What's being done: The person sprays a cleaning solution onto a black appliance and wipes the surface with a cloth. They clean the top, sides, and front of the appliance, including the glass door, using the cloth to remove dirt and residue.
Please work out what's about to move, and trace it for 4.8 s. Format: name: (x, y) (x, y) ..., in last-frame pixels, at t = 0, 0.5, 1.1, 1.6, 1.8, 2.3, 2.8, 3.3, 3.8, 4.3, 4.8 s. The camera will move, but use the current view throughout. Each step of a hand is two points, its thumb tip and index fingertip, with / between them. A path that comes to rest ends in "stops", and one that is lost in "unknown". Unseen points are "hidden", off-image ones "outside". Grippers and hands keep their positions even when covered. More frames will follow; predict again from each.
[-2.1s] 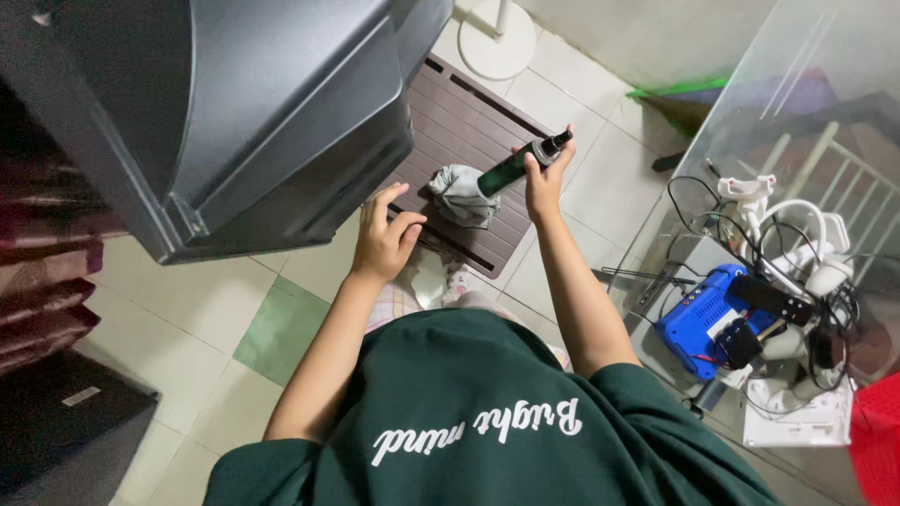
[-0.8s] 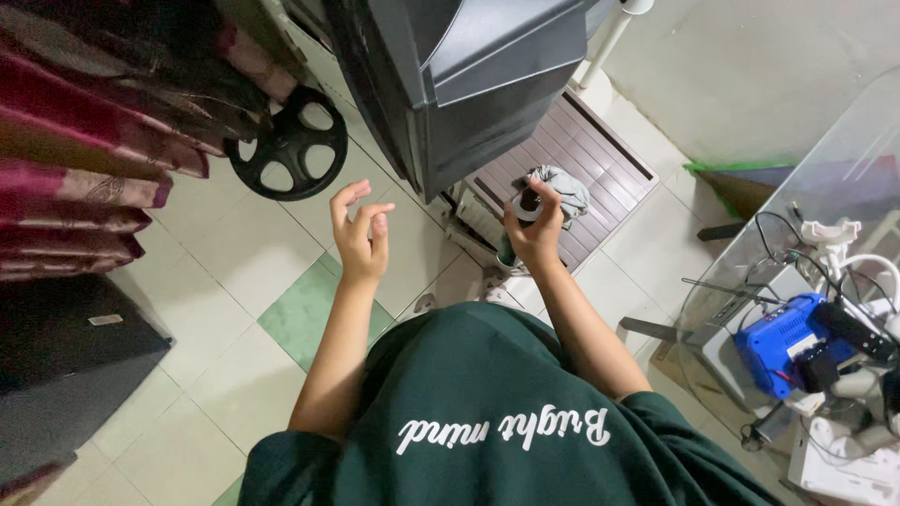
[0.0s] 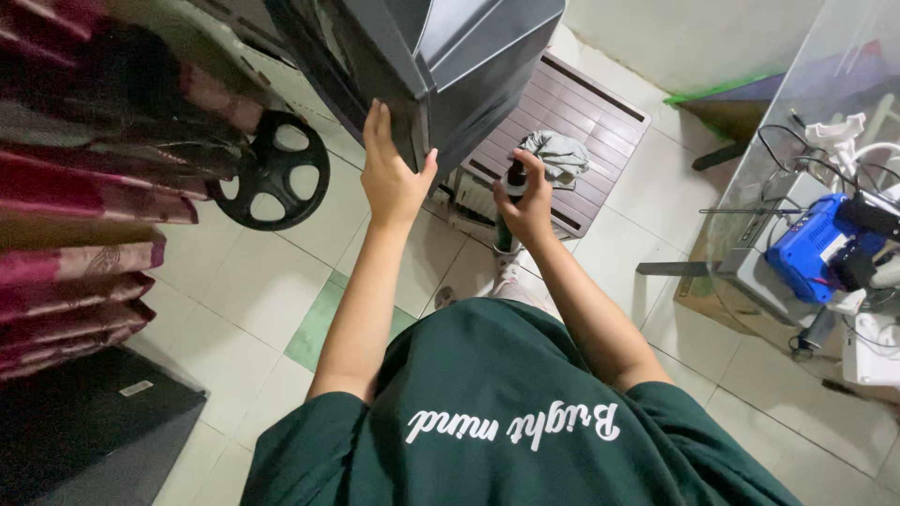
dark green spray bottle: (510, 205) (535, 146) (588, 102) (579, 67) (570, 97) (539, 131) (510, 176) (505, 163) (534, 71) outside outside
left hand: (434, 153)/(382, 105) (410, 144)/(358, 96) (441, 174)/(419, 145) (484, 141)/(478, 115) (479, 141)/(473, 117) (429, 170)/(421, 148) (403, 174)/(398, 152) (394, 170)/(388, 149) (389, 139)/(379, 116) (393, 68)/(378, 45) (447, 13)/outside
right hand: (496, 186)/(517, 153) (516, 122)/(552, 85) (586, 71)/(621, 37) (566, 44)/(583, 1) (549, 73)/(569, 39) (530, 102)/(546, 79) (494, 161)/(511, 138) (486, 148)/(507, 118) (503, 52)/outside outside outside

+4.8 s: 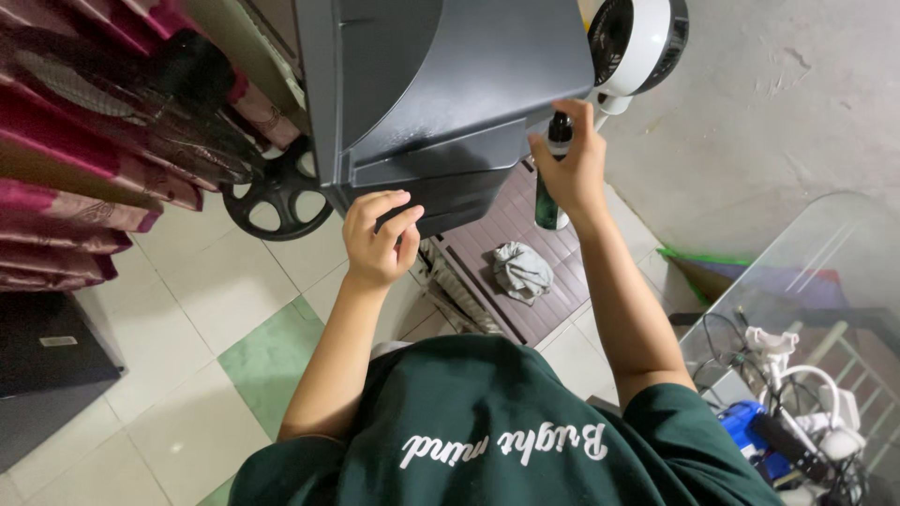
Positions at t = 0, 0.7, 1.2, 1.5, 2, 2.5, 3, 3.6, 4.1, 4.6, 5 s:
dark green spray bottle: (554, 169) (596, 152) (560, 113) (494, 130) (490, 143) (594, 116) (549, 256) (546, 261) (557, 251) (582, 267) (580, 280)
left hand: (408, 216)/(416, 209) (451, 192)/(453, 170) (340, 132)/(352, 118) (316, 151)/(311, 96) (327, 158)/(286, 106) (346, 164)/(344, 111) (438, 219)/(463, 218) (445, 248)/(463, 249) (449, 271)/(466, 272) (487, 266)/(504, 263) (505, 277)/(535, 274)
right hand: (532, 136)/(558, 104) (590, 108)/(623, 74) (538, 78)/(564, 38) (451, 107)/(464, 52) (444, 118)/(452, 68) (593, 63)/(628, 34) (551, 221)/(576, 204) (550, 230)/(574, 218) (555, 222)/(575, 206) (574, 254)/(611, 239) (570, 282)/(615, 263)

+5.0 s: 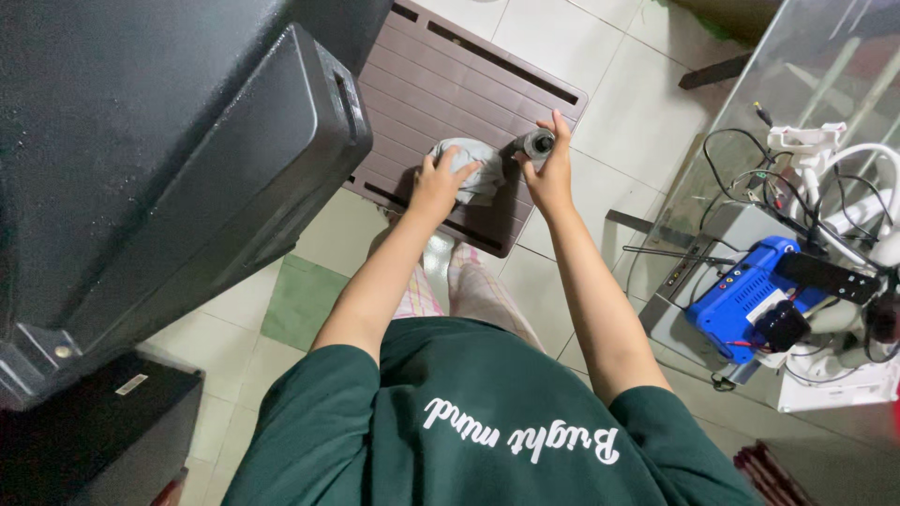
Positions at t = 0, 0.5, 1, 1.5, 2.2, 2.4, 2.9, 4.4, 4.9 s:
dark green spray bottle: (530, 148) (513, 175) stops
light grey cloth: (468, 170) (433, 207) (357, 115) (229, 231) (307, 191) (215, 283) (89, 300) (31, 205) outside
left hand: (451, 184)/(478, 165) (408, 219)/(428, 197) (175, 349)/(160, 353) (143, 333)/(89, 326) (134, 349)/(99, 340) (130, 342)/(90, 335) (130, 317)/(88, 312) (22, 255)/(50, 242) outside
right hand: (519, 157)/(558, 112) (465, 231)/(481, 184) (389, 114)/(356, 65) (240, 228)/(225, 197) (297, 171)/(308, 160) (213, 262)/(212, 248) (116, 292)/(48, 265) (77, 220)/(21, 198) outside

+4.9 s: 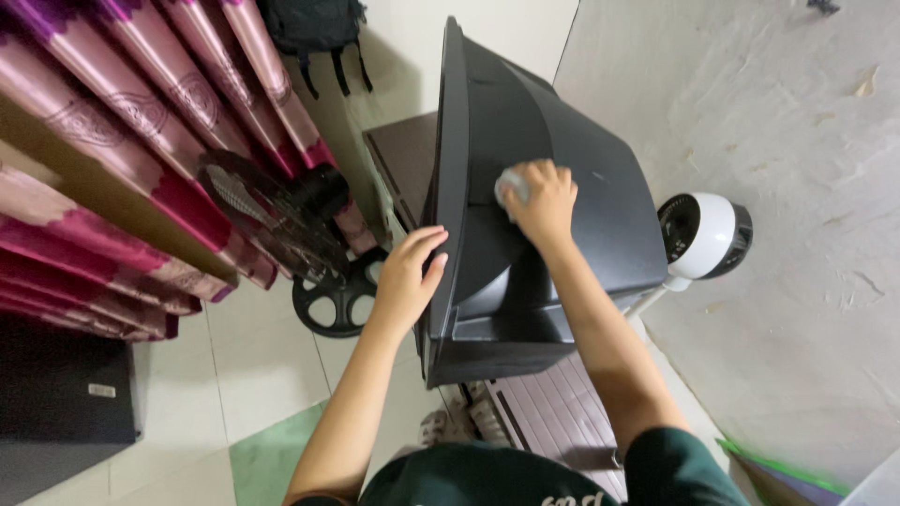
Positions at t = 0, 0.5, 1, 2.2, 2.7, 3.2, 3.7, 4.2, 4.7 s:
light grey cloth: (513, 188) (509, 236) (493, 279) (558, 304) (483, 312) (543, 297) (480, 298) (518, 361) (453, 349)
left hand: (445, 255)/(444, 235) (446, 246)/(445, 223) (444, 241)/(449, 224) (430, 260)/(443, 229) (429, 253)/(442, 236) (432, 305)/(431, 272) (431, 319)/(433, 288) (425, 333)/(449, 303) (393, 361)/(417, 332)
right hand: (505, 190)/(513, 171) (506, 244)/(510, 217) (486, 301)/(490, 268) (559, 304)/(559, 288) (480, 327)/(489, 299) (547, 304)/(554, 283) (478, 306)/(490, 276) (508, 359)/(540, 356) (441, 350)/(462, 345)

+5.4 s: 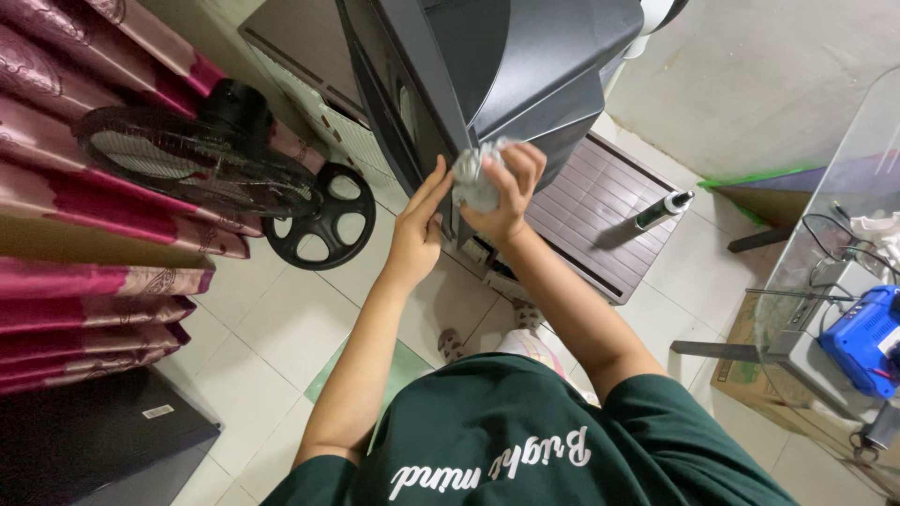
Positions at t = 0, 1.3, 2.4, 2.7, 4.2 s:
light grey cloth: (478, 174) (500, 149) (486, 193) (514, 184) (498, 207)
left hand: (429, 221)/(453, 172) (440, 226)/(464, 172) (429, 236)/(448, 186) (435, 243)/(444, 196) (441, 240)/(461, 197)
right hand: (466, 185)/(481, 161) (510, 163)/(481, 142) (463, 208)/(485, 195) (492, 186)/(517, 183) (490, 214)/(513, 201)

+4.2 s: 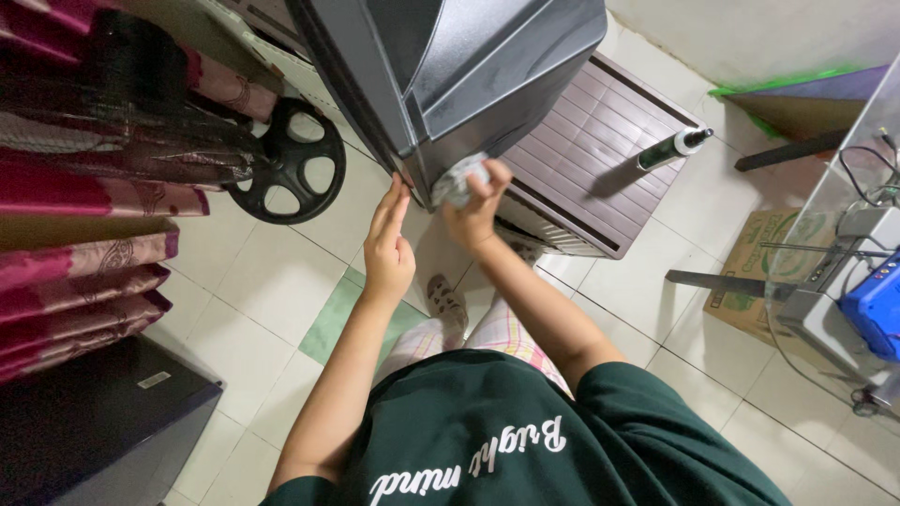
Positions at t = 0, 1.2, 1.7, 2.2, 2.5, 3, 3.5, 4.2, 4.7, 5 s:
light grey cloth: (461, 181) (460, 175) (429, 211) (464, 194) (498, 163) (541, 120) (469, 160) (439, 185) (433, 169) (433, 177)
left hand: (393, 235)/(406, 187) (385, 233)/(378, 178) (383, 239)/(377, 181) (381, 241)/(391, 188) (383, 242)/(391, 186) (388, 249)/(389, 189) (385, 239)/(385, 177) (383, 239)/(389, 175) (384, 226)/(385, 171) (383, 229)/(389, 179)
right hand: (455, 187)/(475, 176) (463, 191)/(466, 157) (427, 200)/(427, 182) (496, 162)/(469, 163) (533, 143)/(509, 133) (556, 109)/(565, 92) (471, 166)/(494, 132) (434, 199)/(426, 192) (441, 196)/(415, 182) (426, 200)/(415, 206)

